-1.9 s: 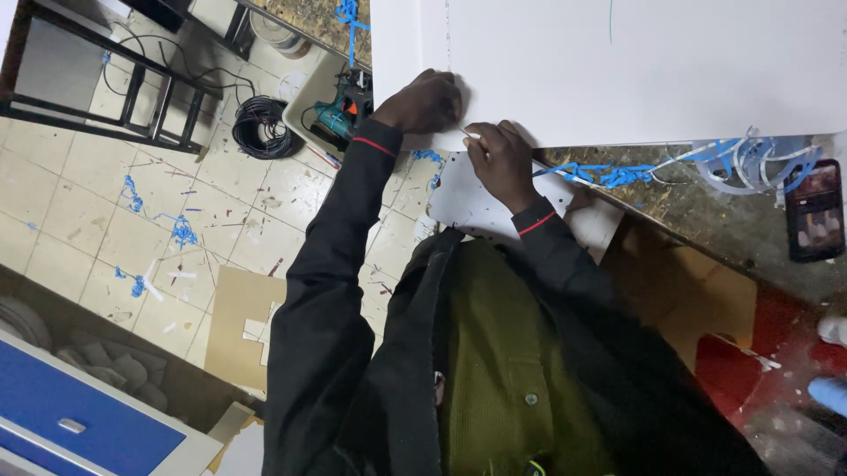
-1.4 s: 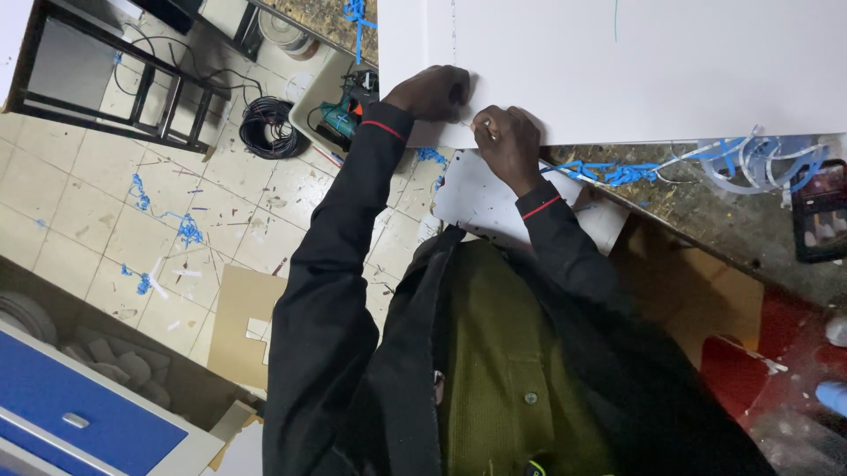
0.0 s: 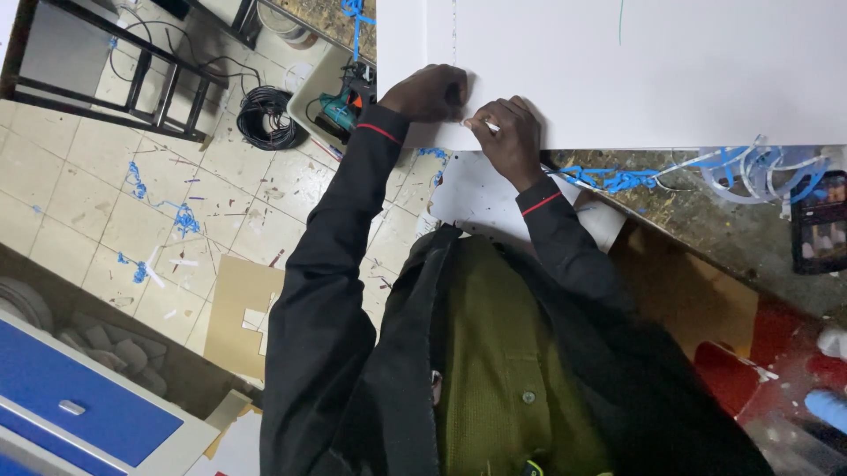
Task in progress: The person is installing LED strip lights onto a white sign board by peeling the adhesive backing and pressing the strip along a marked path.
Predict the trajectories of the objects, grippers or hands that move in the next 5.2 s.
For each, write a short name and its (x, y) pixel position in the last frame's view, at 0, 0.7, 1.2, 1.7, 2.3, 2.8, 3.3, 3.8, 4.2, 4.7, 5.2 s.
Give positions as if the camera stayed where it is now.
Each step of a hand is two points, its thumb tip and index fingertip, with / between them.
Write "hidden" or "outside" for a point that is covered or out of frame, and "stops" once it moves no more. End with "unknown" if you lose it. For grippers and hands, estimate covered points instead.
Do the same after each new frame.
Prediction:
white sign board with green cross: (617, 63) (617, 63) (617, 63) (617, 63) (617, 63) (617, 63) (617, 63) (611, 67) (577, 51) (566, 67) (568, 66)
thin white LED strip: (476, 124) (475, 122) (501, 125) (506, 123) (504, 125) (507, 124) (513, 123) (532, 131) (498, 106) (508, 100) (511, 100)
blue adhesive backing ribbon: hidden hidden hidden hidden hidden hidden hidden hidden (529, 119) (566, 118) (570, 117)
left hand: (457, 116)/(458, 105) (462, 126)/(460, 109) (461, 125)/(458, 108) (457, 124)/(457, 109) (457, 126)/(456, 109) (461, 124)/(472, 117) (505, 158)/(511, 126) (512, 154)/(507, 136) (439, 109)/(429, 98) (423, 107)/(424, 75) (427, 99)/(425, 77)
right hand: (469, 117)/(478, 128) (477, 118)/(480, 126) (500, 122)/(505, 129) (505, 121)/(505, 123) (508, 123)/(504, 128) (511, 125)/(508, 124) (510, 122)/(512, 116) (536, 128)/(534, 126) (558, 133)/(553, 125) (590, 127)/(584, 121) (596, 125)/(591, 123)

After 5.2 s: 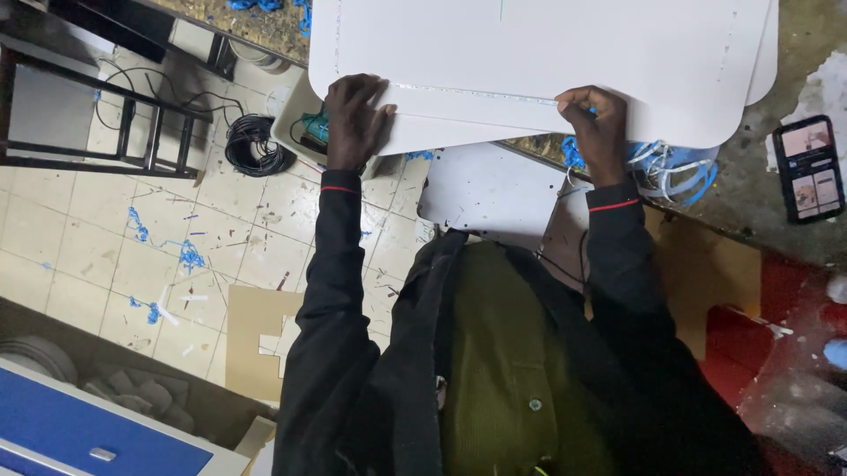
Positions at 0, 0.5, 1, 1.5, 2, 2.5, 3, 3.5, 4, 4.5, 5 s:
thin white LED strip: (474, 93) (477, 90) (477, 90) (472, 91) (469, 90) (482, 92) (524, 97) (538, 99) (577, 116) (564, 112) (524, 97)
blue adhesive backing ribbon: (536, 100) (539, 97) (542, 100) (528, 99) (524, 97) (523, 97) (537, 98) (548, 99) (596, 114) (730, 129) (553, 110)
left hand: (392, 104)/(386, 83) (391, 101)/(386, 82) (390, 101)/(385, 84) (390, 99)/(387, 82) (391, 99)/(387, 81) (440, 111)/(419, 77) (517, 133)/(496, 88) (515, 137)/(506, 92) (511, 139)/(507, 91) (509, 137)/(502, 89) (479, 126)/(476, 84)
right hand: (563, 104)/(558, 102) (569, 93)/(566, 90) (571, 93)/(565, 90) (566, 104)/(546, 102) (565, 102)/(548, 103) (565, 103)/(549, 103) (564, 106)/(549, 102) (569, 101)/(563, 96) (655, 122)/(649, 122) (815, 138)/(821, 133) (545, 110)/(544, 94)

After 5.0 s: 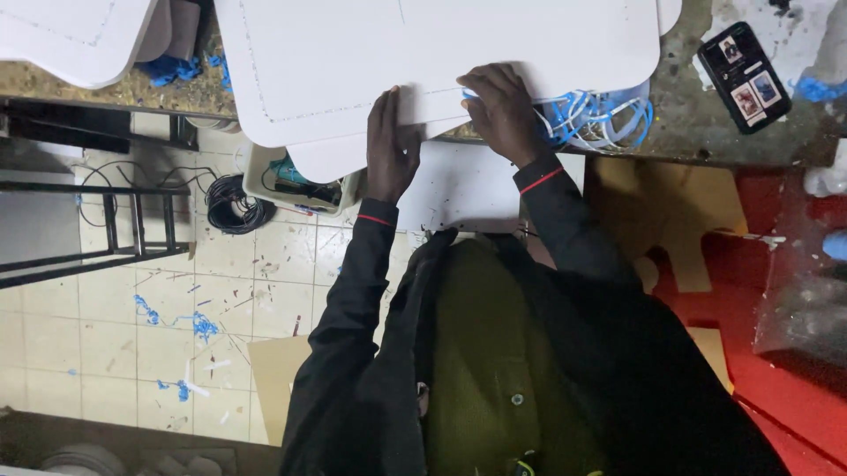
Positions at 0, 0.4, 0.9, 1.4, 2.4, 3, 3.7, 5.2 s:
thin white LED strip: (443, 90) (438, 94) (484, 88) (457, 95) (465, 96) (469, 101) (471, 101) (442, 98)
blue adhesive backing ribbon: (474, 94) (560, 108) (602, 55) (598, 88) (579, 105) stops
left hand: (413, 129)/(396, 91) (402, 128)/(396, 102) (397, 127)/(394, 102) (400, 120)/(394, 101) (402, 120)/(395, 103) (401, 120)/(394, 103) (441, 122)/(416, 89) (563, 110)/(571, 63)
right hand: (464, 97)/(461, 82) (489, 88)/(467, 86) (664, 25)/(645, 43) (504, 104)/(507, 66) (557, 73)/(560, 74) (554, 72)/(559, 72) (556, 71)/(558, 73) (770, 70)/(776, 33)

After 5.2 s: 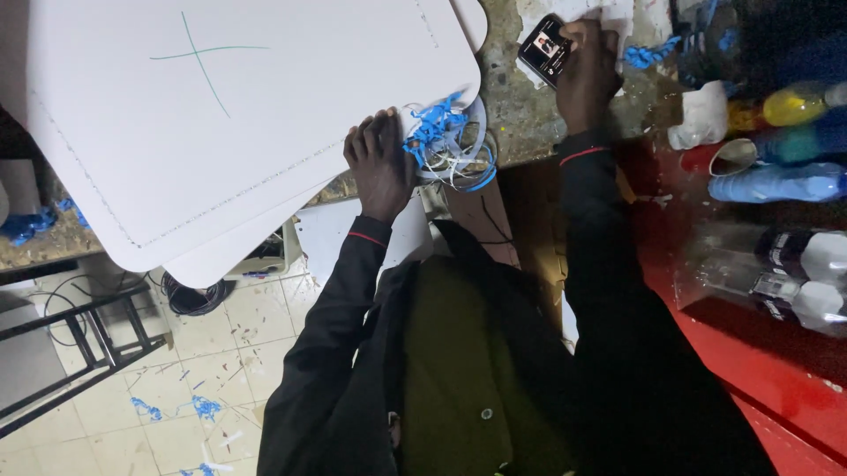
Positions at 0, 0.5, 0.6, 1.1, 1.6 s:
white sign board with green cross: (232, 90) (240, 118) (244, 126) (244, 131) (238, 121)
left hand: (407, 151)/(393, 110) (401, 158)/(391, 120) (387, 160)/(385, 127) (359, 173)/(353, 146) (370, 176)/(359, 156)
right hand: (584, 58)/(570, 27) (441, 102)/(435, 95) (422, 107)/(421, 98) (457, 90)/(458, 74) (469, 92)/(471, 74)

